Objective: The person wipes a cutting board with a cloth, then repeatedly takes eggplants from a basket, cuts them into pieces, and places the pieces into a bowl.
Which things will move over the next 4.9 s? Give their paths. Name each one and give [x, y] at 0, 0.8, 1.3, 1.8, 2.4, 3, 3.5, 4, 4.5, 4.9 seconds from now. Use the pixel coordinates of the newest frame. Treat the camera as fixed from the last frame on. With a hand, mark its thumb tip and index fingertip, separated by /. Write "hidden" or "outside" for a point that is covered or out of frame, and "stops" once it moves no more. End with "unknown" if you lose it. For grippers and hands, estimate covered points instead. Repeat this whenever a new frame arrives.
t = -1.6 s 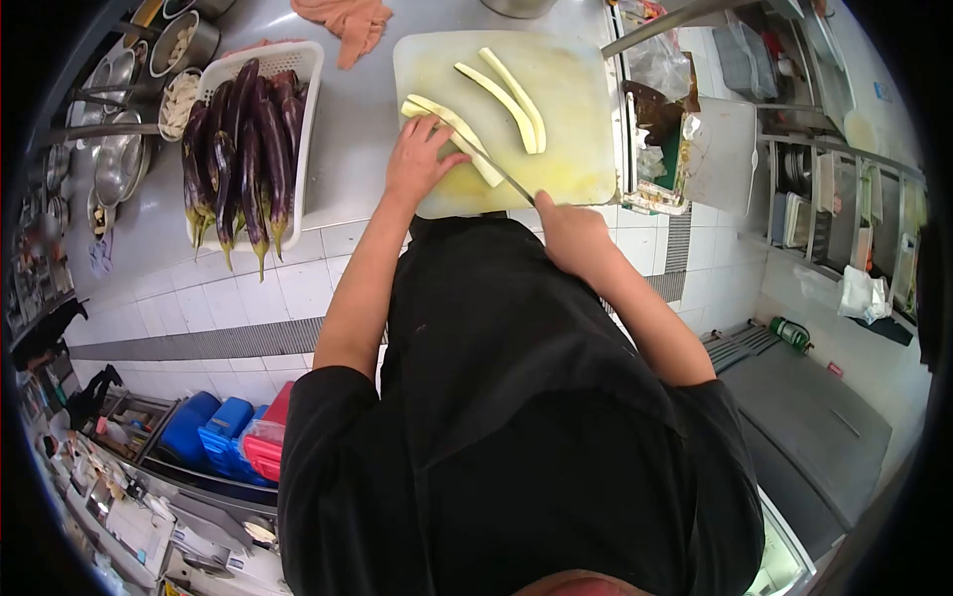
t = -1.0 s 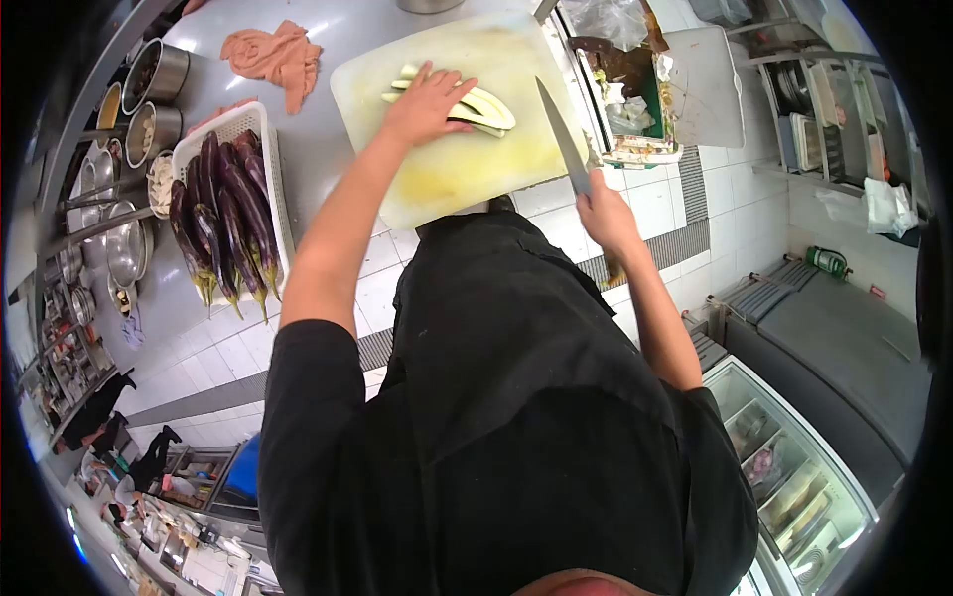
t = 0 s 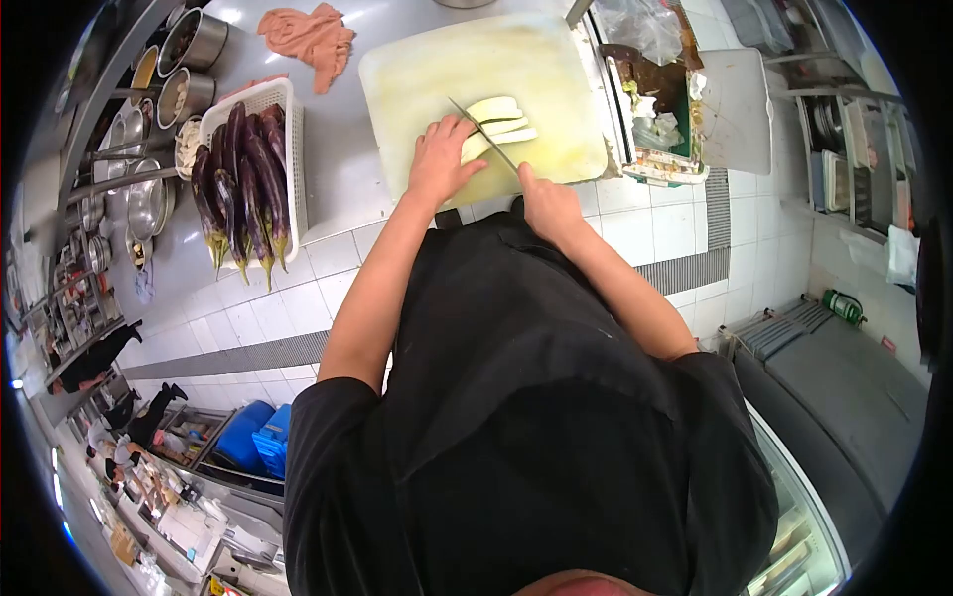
large kitchen knife: [497, 150] [515, 199] [511, 207] [571, 137] [539, 146] [562, 132] [561, 131] [531, 99] [475, 112] [509, 123]
bunch of eggplant strips: [479, 131] [481, 127] [494, 125] [511, 109] [502, 59] hidden hidden hidden hidden hidden
short purple eggplant: hidden hidden hidden hidden hidden hidden [170, 202] [426, 133] [444, 150] [443, 150]
left hand: [482, 158]/[470, 122] [420, 161]/[405, 135] [490, 155]/[467, 110] outside [498, 83]/[512, 63] [330, 75]/[317, 52] [161, 183]/[138, 180] [416, 142]/[392, 134] [440, 158]/[416, 150] [476, 144]/[463, 120]
right hand: [534, 187]/[530, 174] [548, 228]/[550, 214] [514, 217]/[507, 210] [586, 167]/[588, 168] [543, 161]/[539, 156] [574, 177]/[582, 158] [574, 173]/[584, 163] [548, 148]/[561, 138] [507, 148]/[515, 139] [545, 163]/[549, 149]

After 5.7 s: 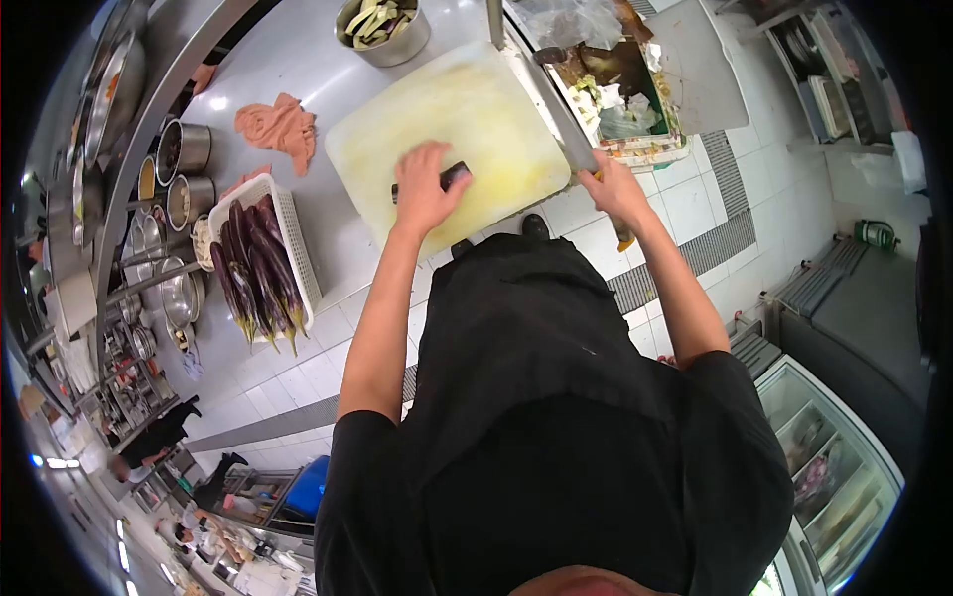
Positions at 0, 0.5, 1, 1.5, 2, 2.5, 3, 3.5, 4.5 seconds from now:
large kitchen knife: [578, 149] [510, 191] [488, 205] [472, 214] [462, 197] [516, 210] [495, 211] [443, 231] [430, 216]
short purple eggplant: [432, 182] [433, 183] [439, 180] [445, 181] [430, 149] [393, 192] [393, 200] stops
left hand: [457, 171]/[450, 144] [441, 134]/[420, 106] [428, 131]/[406, 109] [421, 138]/[404, 114] [455, 156]/[430, 121] [379, 188]/[355, 170] [386, 215]/[370, 198] [394, 236]/[382, 218] [381, 235]/[373, 225]
right hand: [582, 170]/[587, 156] [522, 214]/[517, 204] [485, 216]/[482, 207] [468, 228]/[468, 220] [483, 219]/[480, 201] [551, 236]/[552, 222] [539, 236]/[532, 218] [499, 242]/[488, 231] [494, 233]/[478, 220]

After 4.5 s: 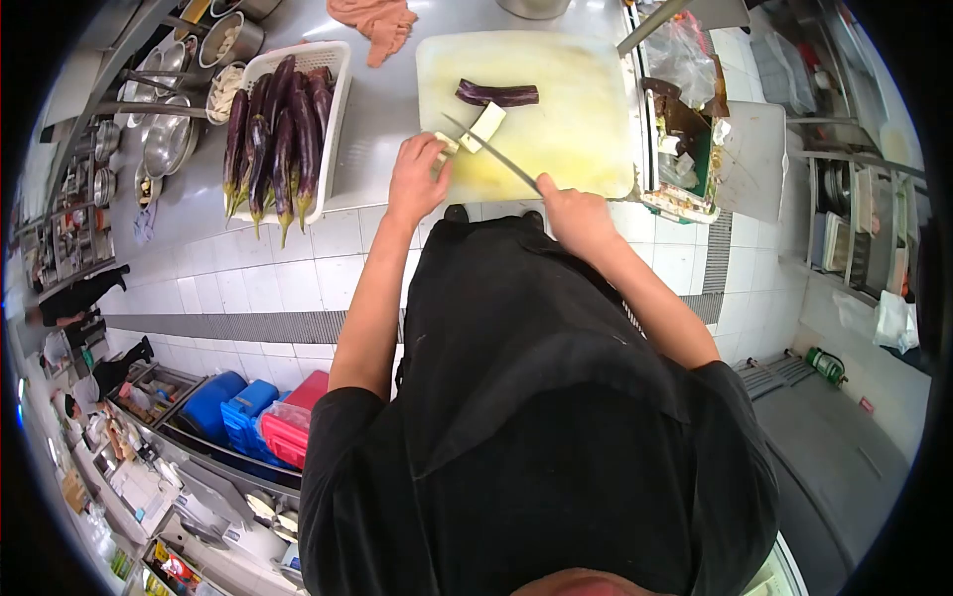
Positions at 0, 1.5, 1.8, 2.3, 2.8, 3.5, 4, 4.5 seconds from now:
large kitchen knife: [506, 162] [579, 190] [566, 183] [599, 191] [614, 177] [585, 184] [546, 194] [643, 187]
short purple eggplant: [472, 134] [529, 156] [524, 152] [496, 154] [499, 151] [506, 145] [508, 131] hidden
left hand: [446, 156]/[445, 142] [537, 170]/[536, 149] [533, 165]/[528, 148] [493, 169]/[504, 162] [492, 167]/[507, 158] [485, 155]/[450, 125] [524, 124]/[521, 117] [492, 49]/[509, 23]
right hand: [559, 206]/[551, 188] [614, 237]/[610, 226] [598, 220]/[593, 209] [624, 218]/[624, 207] [630, 213]/[633, 202] [600, 212]/[601, 205] [549, 211]/[548, 206] [646, 213]/[652, 213]

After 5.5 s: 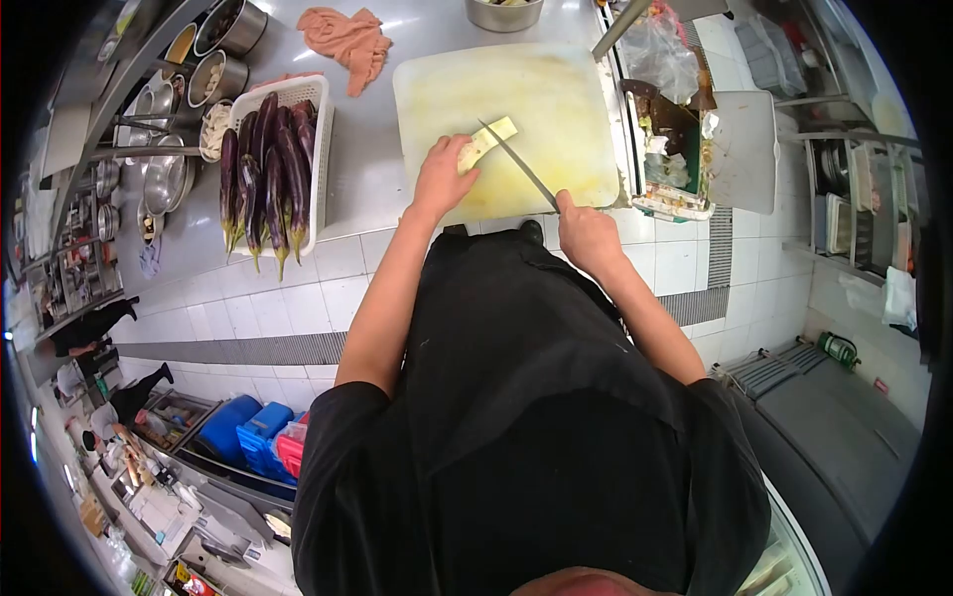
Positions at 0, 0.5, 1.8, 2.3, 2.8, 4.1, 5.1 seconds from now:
large kitchen knife: [530, 174] [500, 167] [602, 178] [560, 172] [553, 157] [644, 196] [575, 164]
short eggplant half: [482, 142] [486, 138] [507, 131] [519, 133] [528, 136] [500, 159] hidden
left hand: [477, 167]/[467, 136] [474, 169]/[471, 143] [501, 139]/[500, 119] [521, 152]/[518, 129] [518, 142]/[523, 126] [499, 169]/[509, 155] [227, 159]/[213, 147]
right hand: [572, 216]/[568, 204] [545, 203]/[540, 190] [621, 222]/[624, 213] [599, 217]/[592, 200] [590, 199]/[584, 184] [645, 231]/[652, 226] [590, 201]/[596, 193]

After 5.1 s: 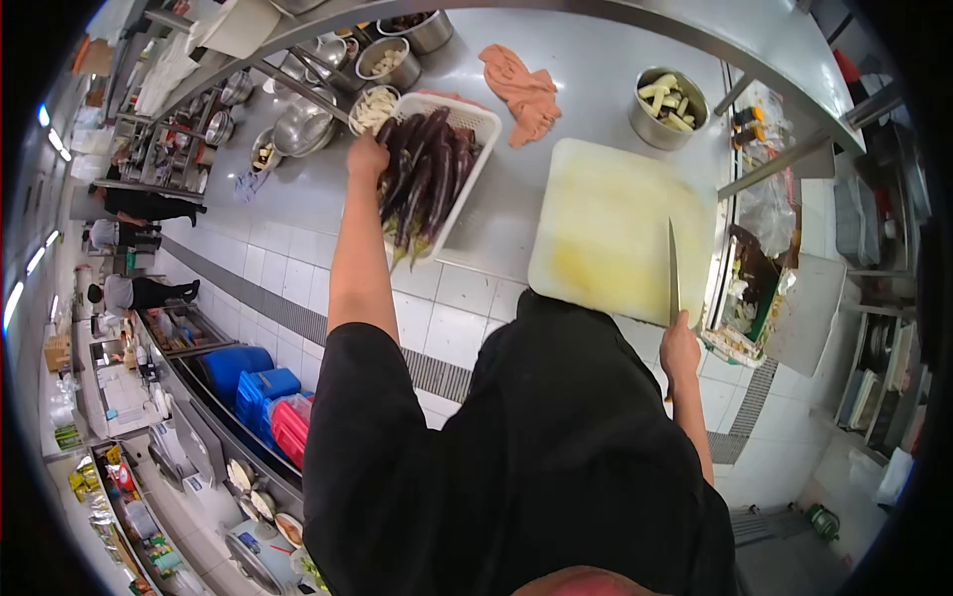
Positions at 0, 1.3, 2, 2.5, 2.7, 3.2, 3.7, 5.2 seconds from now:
large kitchen knife: [673, 286] [648, 245] [660, 277] [702, 291] [684, 313] [659, 305] [661, 299] [651, 264]
long purple eggplant: [380, 149] [589, 275] [588, 231] [600, 236] [615, 238] [610, 236] [621, 248] [603, 209]
left hand: [380, 142]/[371, 124] [578, 282]/[558, 272] [626, 241]/[635, 224] [633, 250]/[643, 244] [660, 233]/[668, 206] [661, 228]/[668, 200] [650, 219]/[654, 194] [615, 207]/[600, 170]
right hand: [673, 322]/[681, 316] [648, 290]/[656, 285] [669, 329]/[672, 316] [694, 328]/[702, 318] [681, 341]/[685, 331] [653, 329]/[650, 316] [656, 319]/[655, 304] [666, 300]/[667, 285]

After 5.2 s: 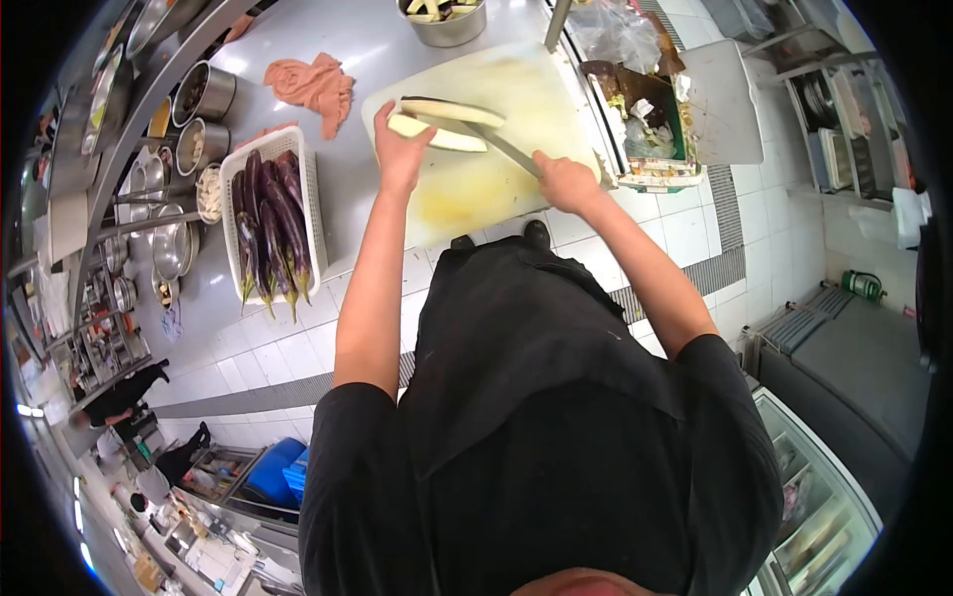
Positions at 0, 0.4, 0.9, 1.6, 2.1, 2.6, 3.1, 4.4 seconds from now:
large kitchen knife: [512, 152] [527, 183] [465, 162] [447, 166] [564, 236] [478, 193] [473, 159] [570, 169]
long purple eggplant: [439, 134] [437, 153] [438, 163] [437, 164] [446, 167] [447, 158] [463, 120] [477, 129]
long eggplant half: [453, 110] [448, 77] [448, 77] [448, 77] [448, 77] [430, 81] [442, 159] [480, 146]
left hand: [437, 126]/[404, 105] [440, 173]/[429, 144] [436, 178]/[425, 158] [448, 182]/[423, 157] [441, 138]/[432, 118] [421, 92]/[431, 73] [444, 176]/[437, 161] [503, 146]/[478, 103]
right hand: [549, 175]/[543, 161] [562, 218]/[560, 196] [520, 184]/[511, 171] [504, 193]/[499, 183] [604, 259]/[602, 243] [510, 211]/[510, 201] [531, 187]/[519, 172] [584, 205]/[592, 194]

